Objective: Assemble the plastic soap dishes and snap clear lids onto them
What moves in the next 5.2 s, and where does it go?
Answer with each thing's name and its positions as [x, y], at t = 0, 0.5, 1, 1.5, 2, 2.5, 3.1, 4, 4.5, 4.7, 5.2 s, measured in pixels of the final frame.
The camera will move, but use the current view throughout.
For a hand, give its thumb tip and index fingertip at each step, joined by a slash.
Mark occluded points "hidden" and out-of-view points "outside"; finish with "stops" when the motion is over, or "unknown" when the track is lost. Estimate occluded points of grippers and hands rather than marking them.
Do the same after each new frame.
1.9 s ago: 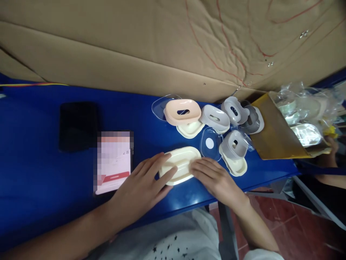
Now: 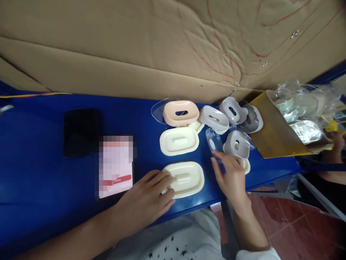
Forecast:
cream soap dish base: [183, 180] [180, 178] [182, 179] [177, 184] [179, 190] [179, 183] [178, 180] [179, 180] hidden hidden hidden
gray slotted soap tray: [214, 118] [214, 118] [218, 118] [198, 162] [188, 169] [180, 180] [178, 182] [178, 182] [180, 186] [178, 181] [179, 173]
pink slotted soap tray: [181, 113] [181, 113] [181, 113] [181, 113] [181, 113] [181, 113] [187, 111] [212, 120] stops
clear lid with sticker: [161, 110] [161, 110] [161, 110] [161, 110] [161, 110] [161, 110] [161, 110] [177, 106] [181, 179] [178, 176] [179, 170]
clear lid with sticker: [214, 143] [214, 147] [213, 156] stops
left hand: [173, 195]/[169, 197] [170, 193]/[166, 196] [162, 190]/[175, 187] [166, 195]/[165, 196] [170, 204]/[178, 202] [169, 200]/[175, 197] [168, 204]/[171, 196] [169, 202]/[171, 196] [167, 204]/[174, 207] [166, 193]/[175, 195] [169, 186]/[173, 178]
right hand: [214, 160]/[212, 153] [213, 158]/[209, 149] [210, 132]/[212, 121] [201, 179]/[197, 163] [194, 187]/[187, 181] [191, 200]/[179, 195] [193, 120]/[187, 114] [191, 113]/[183, 108] [182, 168]/[170, 165] [176, 165]/[168, 164] [179, 153]/[174, 157]

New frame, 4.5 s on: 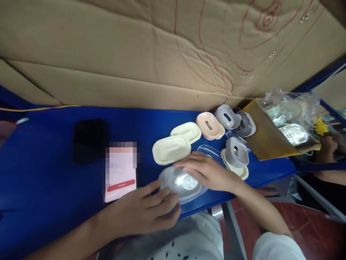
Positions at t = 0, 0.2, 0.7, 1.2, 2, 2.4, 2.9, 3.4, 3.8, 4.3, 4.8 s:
gray slotted soap tray: [182, 188] [179, 183] [180, 176] [180, 176] [180, 179] [179, 182] [176, 184] [179, 177] [148, 118] [150, 121] [147, 120]
clear lid with sticker: [182, 181] [179, 178] [180, 173] [180, 174] [180, 176] [180, 180] [177, 182] [179, 173] [148, 113] [149, 117] [146, 117]
clear lid with sticker: [210, 154] [210, 154] [210, 154] [210, 154] [210, 154] [210, 154] [210, 154] [210, 154] [213, 166] [210, 172] [196, 170]
left hand: [170, 206]/[177, 208] [168, 195]/[177, 196] [171, 189]/[175, 180] [172, 189]/[179, 168] [171, 194]/[175, 162] [172, 199]/[177, 162] [171, 198]/[180, 166] [170, 190]/[175, 156] [153, 127]/[138, 103] [150, 129]/[143, 107] [164, 162]/[163, 157]
right hand: [183, 170]/[171, 168] [177, 168]/[170, 168] [179, 157]/[175, 161] [180, 158]/[175, 162] [181, 198]/[176, 167] [180, 204]/[176, 170] [175, 203]/[174, 176] [198, 207]/[202, 179] [214, 185]/[200, 177] [228, 170]/[223, 165] [219, 168]/[213, 161]

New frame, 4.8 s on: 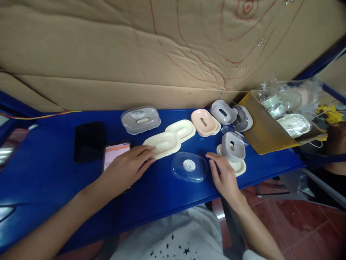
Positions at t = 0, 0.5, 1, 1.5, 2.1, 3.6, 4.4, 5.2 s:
cream soap dish base: [162, 145] [160, 141] [157, 138] [165, 148] [167, 164] [170, 181] [161, 158] hidden
cream soap dish base: [236, 165] [236, 165] [236, 165] [236, 165] [236, 165] [219, 169] [220, 180] [234, 161]
gray slotted soap tray: [233, 146] [228, 147] [218, 153] [171, 178] [197, 176] [169, 182] [160, 159] [171, 166]
clear lid with sticker: [189, 167] [189, 167] [189, 167] [189, 167] [189, 167] [189, 167] [189, 167] [172, 162]
left hand: [155, 159]/[157, 155] [150, 160]/[151, 155] [142, 157]/[146, 153] [145, 164]/[151, 160] [155, 176]/[161, 177] [152, 189]/[166, 176] [154, 170]/[154, 158] [155, 178]/[160, 152]
right hand: [212, 163]/[206, 156] [239, 158]/[237, 156] [216, 170]/[219, 157] [194, 187]/[181, 177] [212, 196]/[207, 184] [221, 185]/[222, 168] [224, 195]/[221, 180] [191, 173]/[183, 163]

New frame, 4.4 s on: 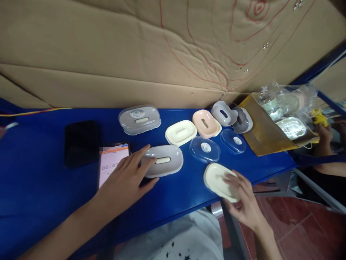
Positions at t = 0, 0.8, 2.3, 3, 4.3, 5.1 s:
cream soap dish base: [181, 132] [181, 132] [181, 132] [184, 125] [168, 180] [171, 176]
cream soap dish base: [222, 182] [235, 164] stops
gray slotted soap tray: [162, 161] [174, 169] [169, 168] [153, 141] [155, 133] [155, 133]
pink slotted soap tray: [205, 123] [205, 123] [205, 123] [205, 123] [184, 165] [172, 176]
clear lid with sticker: [205, 149] [174, 166] [168, 165] [153, 138] [155, 129] [155, 129]
left hand: [155, 174]/[155, 161] [157, 181]/[163, 155] [160, 181]/[165, 157] [148, 150]/[150, 132] [161, 185]/[167, 159] [160, 191]/[165, 170]
right hand: [226, 196]/[223, 182] [195, 176]/[187, 166] [184, 179]/[168, 170] [188, 146]/[180, 133] [200, 183]/[188, 175] [186, 194]/[173, 187]

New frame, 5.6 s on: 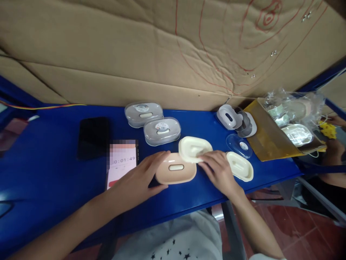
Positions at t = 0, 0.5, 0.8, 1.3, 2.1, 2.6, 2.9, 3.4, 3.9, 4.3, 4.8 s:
cream soap dish base: [176, 168] [178, 170] [179, 171] [181, 173] [178, 171] hidden hidden hidden hidden hidden hidden
cream soap dish base: [195, 149] [178, 166] [178, 168] [201, 157] [205, 148] [205, 148] [205, 148] [214, 153] [215, 157] [198, 156] [180, 170]
pink slotted soap tray: [176, 169] [178, 171] [179, 173] [181, 175] [178, 172] [176, 173] [175, 173] [181, 155] [197, 124] [192, 115] [192, 115]
gray slotted soap tray: [229, 117] [229, 117] [229, 117] [229, 117] [229, 117] [229, 117] [229, 117] [229, 117] [229, 117] [230, 117] [216, 128]
clear lid with sticker: [239, 146] [239, 146] [239, 146] [239, 146] [230, 140] [177, 170] [176, 170] [183, 152] [199, 122] [193, 112] [193, 112]
left hand: [163, 181]/[169, 154] [165, 181]/[172, 157] [166, 183]/[172, 160] [166, 187]/[178, 167] [163, 182]/[172, 170] [168, 184]/[170, 154] [167, 185]/[173, 158] [173, 165]/[178, 147] [193, 131]/[198, 121] [200, 151]/[200, 146] [170, 180]/[181, 170]
right hand: [200, 163]/[197, 158] [186, 181]/[177, 176] [183, 186]/[176, 177] [204, 173]/[197, 165] [226, 144]/[230, 132] [175, 191]/[170, 168] [176, 194]/[169, 166] [215, 167]/[209, 160] [220, 169]/[214, 166] [225, 132]/[223, 122] [219, 138]/[219, 141]

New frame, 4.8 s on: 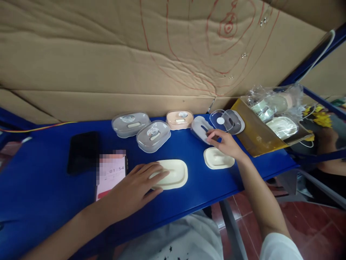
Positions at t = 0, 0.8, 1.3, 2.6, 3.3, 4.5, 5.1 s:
cream soap dish base: [169, 174] [164, 174] [165, 173] [164, 176] [161, 179] [164, 178] [161, 165]
gray slotted soap tray: [203, 129] [212, 124] stops
clear lid with sticker: [221, 121] [221, 121] [198, 136] [164, 169] [159, 175] [177, 153] [180, 149]
left hand: [160, 186]/[170, 174] [158, 187]/[166, 175] [156, 187]/[165, 174] [156, 189]/[159, 157] [155, 193]/[162, 165] [156, 191]/[162, 163] [155, 182]/[159, 165]
right hand: [205, 138]/[208, 142] [224, 123]/[224, 123] [201, 147]/[199, 142] [179, 184]/[168, 163] [171, 190]/[159, 173] [182, 168]/[178, 149] [216, 123]/[218, 117]

